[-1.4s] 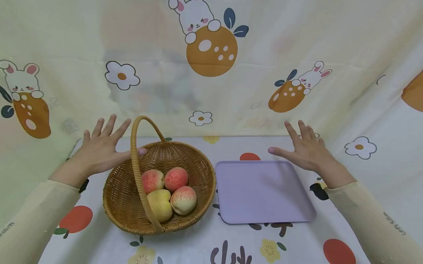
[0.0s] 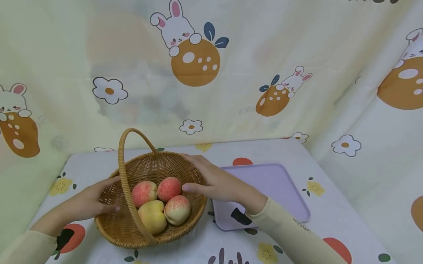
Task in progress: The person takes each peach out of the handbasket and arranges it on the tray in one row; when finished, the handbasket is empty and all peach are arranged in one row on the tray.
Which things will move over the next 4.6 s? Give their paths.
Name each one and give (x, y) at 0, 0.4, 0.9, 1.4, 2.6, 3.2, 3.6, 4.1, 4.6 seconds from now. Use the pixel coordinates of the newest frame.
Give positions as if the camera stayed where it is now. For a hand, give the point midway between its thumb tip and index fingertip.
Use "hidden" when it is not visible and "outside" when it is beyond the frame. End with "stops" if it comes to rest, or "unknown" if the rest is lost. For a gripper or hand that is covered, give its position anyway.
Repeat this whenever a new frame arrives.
pink and cream peach: (177, 210) (177, 210) (176, 211) (179, 203) (223, 176) (221, 186) stops
right hand: (190, 168) (178, 188) (184, 209) (184, 203) (225, 174) (227, 183) (221, 176) (185, 175) (175, 185)

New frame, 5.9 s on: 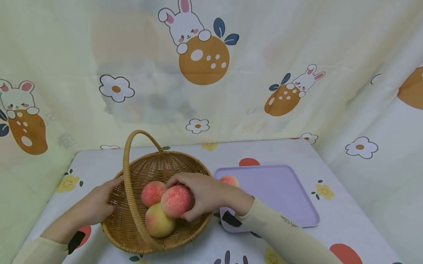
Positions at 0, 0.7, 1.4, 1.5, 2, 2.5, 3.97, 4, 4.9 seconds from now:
red peach: (176, 201) (227, 174) (250, 173) (251, 174) (255, 185) stops
yellow peach: (160, 220) (160, 220) (160, 220) (160, 220) (160, 220) (160, 220) (160, 220) (160, 220) (181, 210)
right hand: (184, 200) (231, 175) (253, 172) (255, 173) (259, 183) (255, 184) (181, 183) (181, 184) (185, 205)

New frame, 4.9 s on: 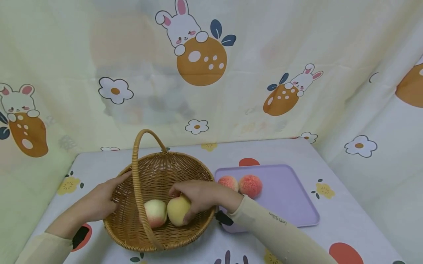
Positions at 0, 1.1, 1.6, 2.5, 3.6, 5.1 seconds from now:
yellow peach: (180, 210) (218, 176) (267, 169) (273, 182) (274, 186) (274, 186)
pink and cream peach: (155, 213) (155, 213) (155, 213) (155, 213) (155, 213) (164, 212)
right hand: (184, 206) (222, 176) (268, 169) (274, 179) (193, 184) (172, 215)

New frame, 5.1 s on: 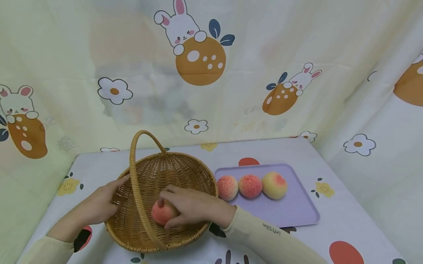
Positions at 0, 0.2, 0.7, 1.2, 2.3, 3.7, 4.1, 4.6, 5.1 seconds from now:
pink and cream peach: (164, 212) (167, 214) (170, 219) (180, 198) (271, 178) (296, 183) stops
right hand: (171, 215) (175, 213) (180, 218) (186, 199) (270, 176) (294, 181) stops

